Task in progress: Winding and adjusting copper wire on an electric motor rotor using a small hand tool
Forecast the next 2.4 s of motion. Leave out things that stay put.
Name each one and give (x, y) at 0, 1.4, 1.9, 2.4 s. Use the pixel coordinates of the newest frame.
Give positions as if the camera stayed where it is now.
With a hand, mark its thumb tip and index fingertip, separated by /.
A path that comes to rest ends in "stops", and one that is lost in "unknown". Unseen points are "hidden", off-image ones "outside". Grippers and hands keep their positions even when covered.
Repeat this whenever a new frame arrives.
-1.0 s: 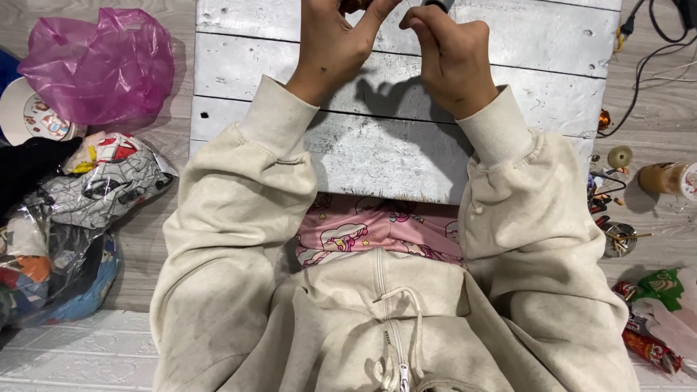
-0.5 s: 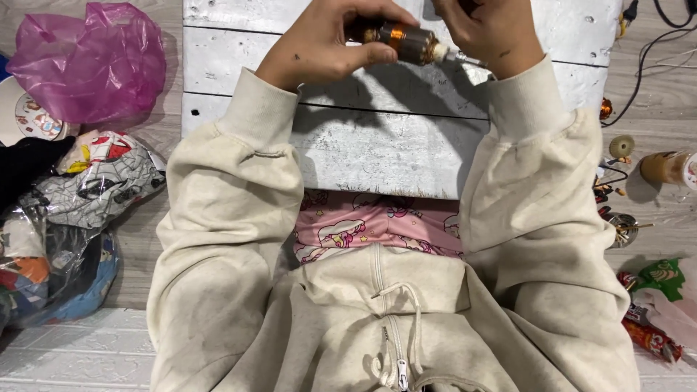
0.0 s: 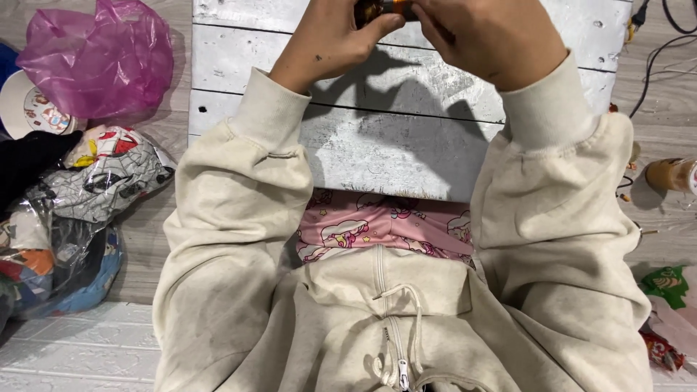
copper-wound motor rotor: (388, 9) hidden (395, 13) (407, 24)
left hand: (398, 18)/(389, 11) (393, 3)/(393, 16) (404, 23)/(385, 29) (406, 48)/(390, 12)

